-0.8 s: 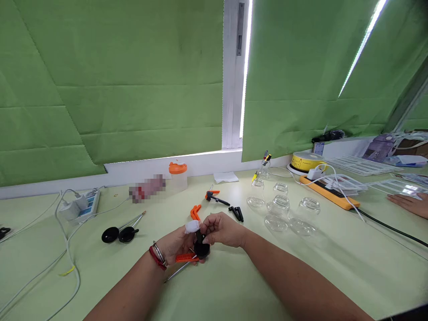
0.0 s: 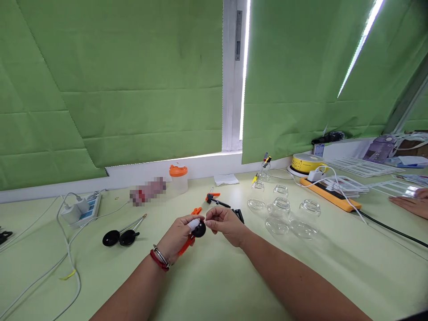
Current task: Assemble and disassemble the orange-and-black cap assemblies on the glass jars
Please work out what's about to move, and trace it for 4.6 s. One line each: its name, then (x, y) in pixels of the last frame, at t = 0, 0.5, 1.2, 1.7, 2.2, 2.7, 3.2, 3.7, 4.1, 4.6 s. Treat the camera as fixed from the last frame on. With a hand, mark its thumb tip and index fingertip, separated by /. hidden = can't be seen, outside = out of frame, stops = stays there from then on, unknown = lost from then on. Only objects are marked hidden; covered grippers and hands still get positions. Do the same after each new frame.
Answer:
orange-and-black cap assembly: (197, 230) (197, 209) (226, 197) stops
black round cap with metal rod: (128, 237) (128, 237) (128, 237) (144, 236) (159, 239) (174, 242) (173, 219) (181, 220) stops
orange plastic lever: (197, 211) (197, 211) (197, 211) (197, 211) (197, 211) (197, 222) (204, 206) (210, 201) (209, 202) (201, 213)
left hand: (202, 221)/(206, 219) (192, 217)/(190, 203) (161, 225)/(155, 224) (174, 227)/(170, 229) (169, 221)/(166, 219) (174, 232)/(171, 230) (171, 223)/(175, 217) (184, 219)/(188, 213) (187, 220)/(189, 211) (193, 220)/(190, 212)
right hand: (207, 222)/(208, 221) (207, 222)/(208, 225) (237, 204)/(236, 207) (237, 205)/(236, 206) (204, 232)/(196, 227) (208, 231)/(207, 234) (212, 213)/(209, 210) (218, 209)/(216, 203) (218, 210)/(217, 207) (212, 219)/(211, 217)

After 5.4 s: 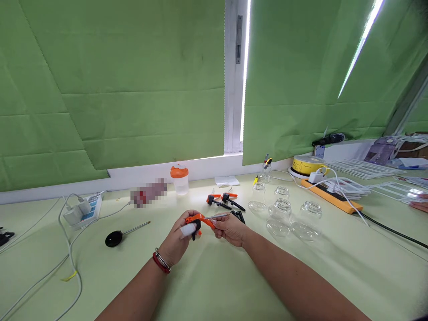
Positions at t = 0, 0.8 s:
black round cap with metal rod: (195, 226) (186, 224)
left hand: (197, 225)/(200, 216) (185, 212)/(191, 213)
right hand: (210, 221)/(207, 223) (216, 231)/(218, 233)

